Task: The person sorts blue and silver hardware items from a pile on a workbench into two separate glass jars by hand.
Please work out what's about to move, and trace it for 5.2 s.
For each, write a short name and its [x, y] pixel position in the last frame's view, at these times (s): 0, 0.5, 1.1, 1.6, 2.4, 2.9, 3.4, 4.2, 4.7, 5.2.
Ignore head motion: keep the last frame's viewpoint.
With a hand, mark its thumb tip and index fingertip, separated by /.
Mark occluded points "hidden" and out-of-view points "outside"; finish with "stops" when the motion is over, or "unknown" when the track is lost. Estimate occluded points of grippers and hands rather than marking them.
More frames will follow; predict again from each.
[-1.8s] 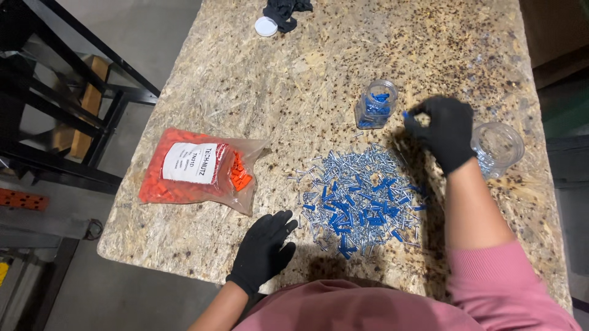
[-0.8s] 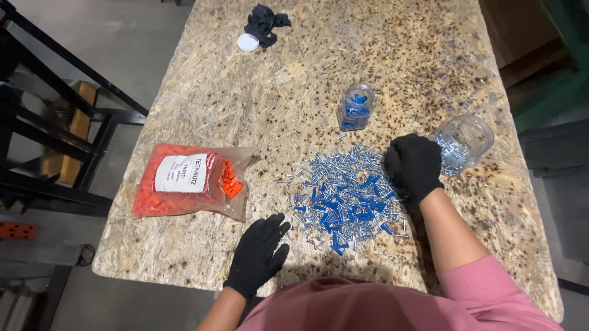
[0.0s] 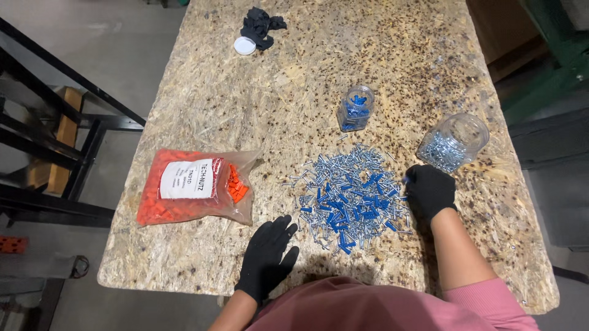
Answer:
blue plastic wall anchor: [407, 180] [405, 129] hidden hidden hidden hidden hidden hidden hidden hidden
blue plastic wall anchor: hidden [398, 180] [398, 180] [399, 166] hidden hidden hidden hidden hidden hidden
blue plastic wall anchor: hidden hidden hidden hidden [370, 182] [365, 180] [364, 161] hidden hidden hidden
left hand: [296, 247]/[296, 224] [298, 248]/[295, 223] [300, 249]/[298, 223] [297, 249]/[297, 224] [302, 253]/[298, 226] [302, 256]/[298, 228] [305, 259]/[298, 228] [304, 257]/[297, 227] [298, 251]/[297, 227] [300, 256]/[299, 231]
right hand: [406, 184]/[409, 181] [406, 131]/[410, 130] [395, 139]/[399, 140] [404, 175]/[410, 173] [377, 180]/[374, 175] [366, 184]/[365, 177] [369, 167]/[369, 166] [359, 189]/[369, 186] [374, 146]/[380, 143] [373, 145]/[379, 142]

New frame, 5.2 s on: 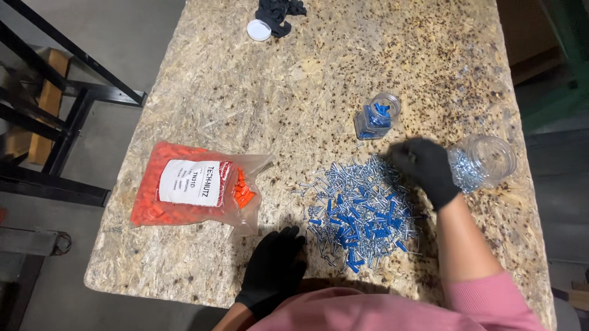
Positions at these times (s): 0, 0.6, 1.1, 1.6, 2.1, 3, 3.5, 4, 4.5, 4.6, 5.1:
right hand: [391, 160]/[397, 157] [386, 198]/[390, 201] [400, 143]/[409, 138] [354, 187]/[359, 182] [373, 205]/[375, 200] [368, 191]/[374, 189] [394, 104]/[401, 104] [343, 197]/[348, 193] [337, 201]/[343, 202] [339, 199]/[346, 201] [352, 180]/[351, 174]

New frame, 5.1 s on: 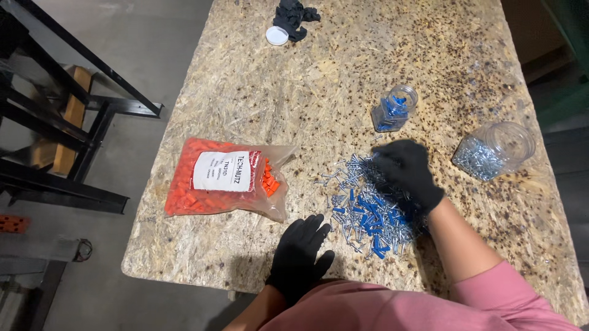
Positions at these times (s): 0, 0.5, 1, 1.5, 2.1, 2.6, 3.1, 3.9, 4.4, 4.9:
right hand: [374, 166]/[373, 161] [410, 112]/[410, 103] [344, 193]/[353, 193] [346, 186]/[356, 185] [347, 193]/[357, 190] [369, 171]/[372, 169] [416, 97]/[414, 98] [337, 214]/[339, 210] [344, 208]/[349, 210] [389, 142]/[395, 136]

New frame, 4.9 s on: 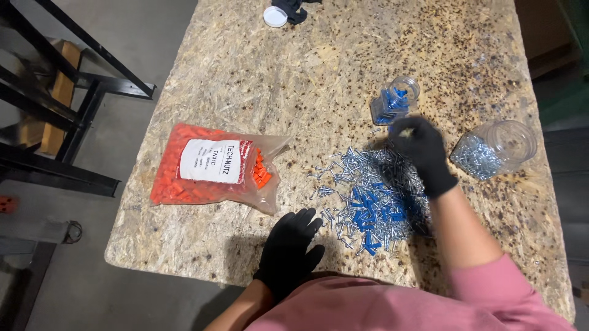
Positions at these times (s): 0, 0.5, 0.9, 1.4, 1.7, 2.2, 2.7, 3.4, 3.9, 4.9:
right hand: [389, 137]/[396, 132] [392, 139]/[394, 132] [360, 196]/[365, 193] [352, 196]/[361, 195] [410, 104]/[417, 103] [391, 165]/[395, 162] [373, 184]/[378, 186] [396, 149]/[402, 144] [412, 111]/[412, 105] [408, 138]/[414, 137]

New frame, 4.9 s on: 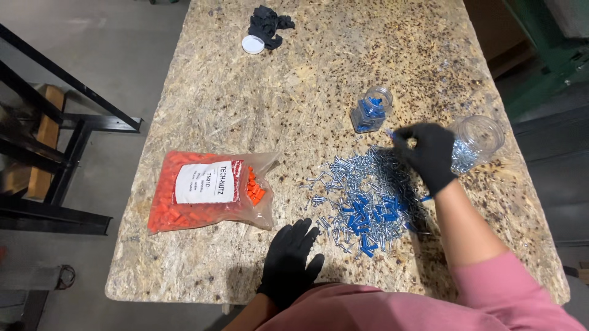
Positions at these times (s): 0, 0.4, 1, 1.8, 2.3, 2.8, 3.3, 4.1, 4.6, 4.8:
right hand: [391, 141]/[396, 140] [402, 102]/[400, 101] [395, 206]/[396, 199] [397, 110]/[399, 109] [384, 86]/[385, 81] [389, 182]/[393, 174] [393, 209]/[391, 197] [380, 93]/[384, 86] [399, 199]/[404, 195] [402, 198]/[407, 193]

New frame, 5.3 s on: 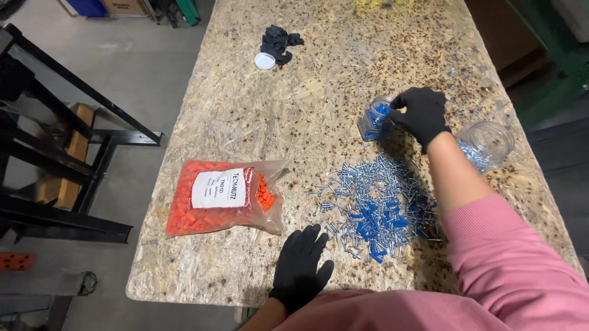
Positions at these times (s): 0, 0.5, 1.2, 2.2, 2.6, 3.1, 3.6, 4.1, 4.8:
blue plastic wall anchor: hidden hidden hidden hidden [376, 199] [398, 164] hidden hidden hidden
blue plastic wall anchor: hidden hidden hidden hidden hidden hidden hidden [375, 176] [386, 152]
right hand: [388, 113]/[394, 111] [394, 209]/[399, 200] [396, 209]/[400, 203] [365, 232]/[355, 212] [381, 198]/[376, 193] [395, 169]/[395, 158] [380, 172]/[381, 167] [395, 111]/[393, 103] [383, 167]/[388, 160]

